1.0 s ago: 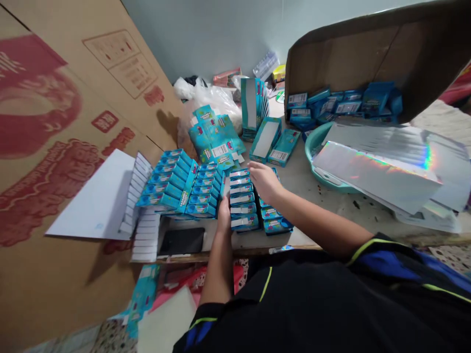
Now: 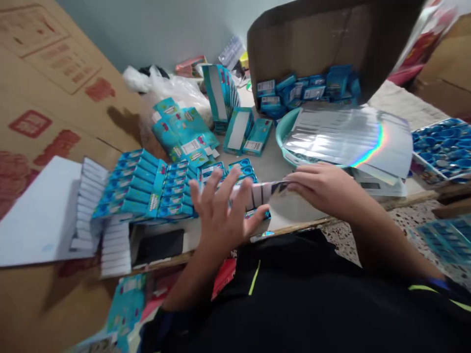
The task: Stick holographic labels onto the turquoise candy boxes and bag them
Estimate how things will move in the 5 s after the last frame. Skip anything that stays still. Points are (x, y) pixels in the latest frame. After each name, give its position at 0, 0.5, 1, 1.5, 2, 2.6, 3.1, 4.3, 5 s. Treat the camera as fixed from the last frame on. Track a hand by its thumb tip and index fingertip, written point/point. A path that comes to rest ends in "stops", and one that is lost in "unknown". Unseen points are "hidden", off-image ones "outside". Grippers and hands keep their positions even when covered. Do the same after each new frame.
holographic label backing sheet: (271, 191) (249, 197) (262, 199) (266, 197) (266, 176) (321, 148) (321, 148) (317, 135) (274, 216)
small holographic label: hidden hidden hidden hidden (260, 190) (254, 203) (257, 213) (255, 209) hidden
left hand: (257, 204)/(251, 188) (251, 217)/(244, 209) (248, 205)/(247, 197) (262, 208)/(244, 193) (260, 216)/(259, 216) (249, 205)/(242, 201) (256, 210)/(255, 213) (243, 226)/(246, 227) (270, 208)/(263, 199)
right hand: (290, 185)/(288, 187) (266, 195)/(269, 207) (267, 202)/(268, 213) (274, 201)/(273, 212) (290, 172)/(285, 182) (259, 209)/(254, 198) (269, 205)/(267, 200) (329, 146)/(330, 139) (302, 202)/(287, 192)

